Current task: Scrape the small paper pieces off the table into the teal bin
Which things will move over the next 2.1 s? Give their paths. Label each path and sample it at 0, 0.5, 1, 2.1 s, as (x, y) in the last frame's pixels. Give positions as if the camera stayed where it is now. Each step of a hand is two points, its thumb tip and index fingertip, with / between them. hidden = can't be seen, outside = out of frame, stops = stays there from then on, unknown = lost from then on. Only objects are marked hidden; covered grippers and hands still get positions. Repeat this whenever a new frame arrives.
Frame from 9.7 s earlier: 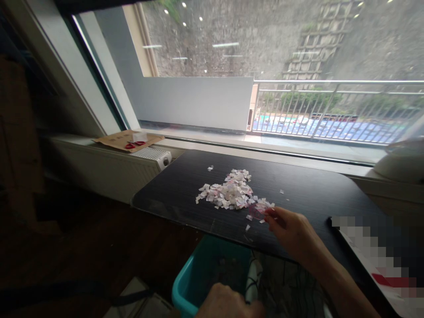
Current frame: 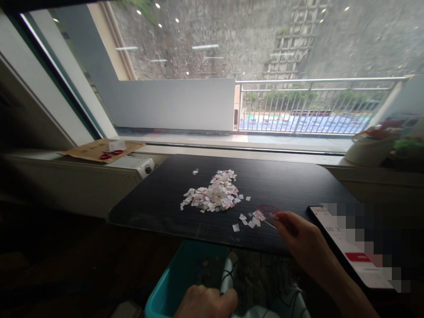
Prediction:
pink transparent plastic scraper: (268, 215) (271, 223) (264, 223) (255, 212)
right hand: (279, 223)/(275, 220) (279, 229)/(275, 227) (272, 228)/(266, 228) (261, 219)/(258, 224)

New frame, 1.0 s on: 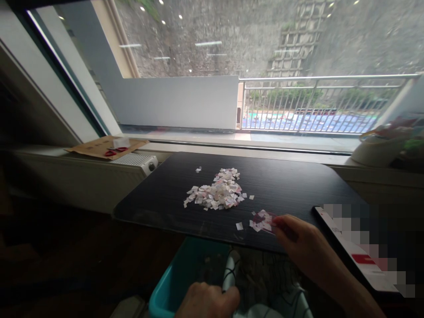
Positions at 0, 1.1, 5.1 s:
pink transparent plastic scraper: (266, 223) (258, 211) (283, 253)
left hand: outside/(227, 315) outside/(232, 311) (233, 312)/(231, 306)
right hand: (275, 227)/(269, 227) (263, 218)/(261, 223) (301, 266)/(291, 262)

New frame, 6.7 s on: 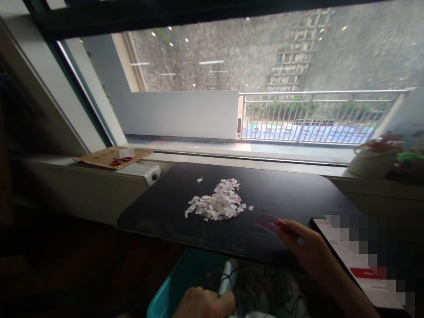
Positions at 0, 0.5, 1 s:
pink transparent plastic scraper: (268, 223) (258, 226) (252, 241)
right hand: (279, 232)/(273, 226) (270, 226)/(263, 227) (268, 246)/(259, 248)

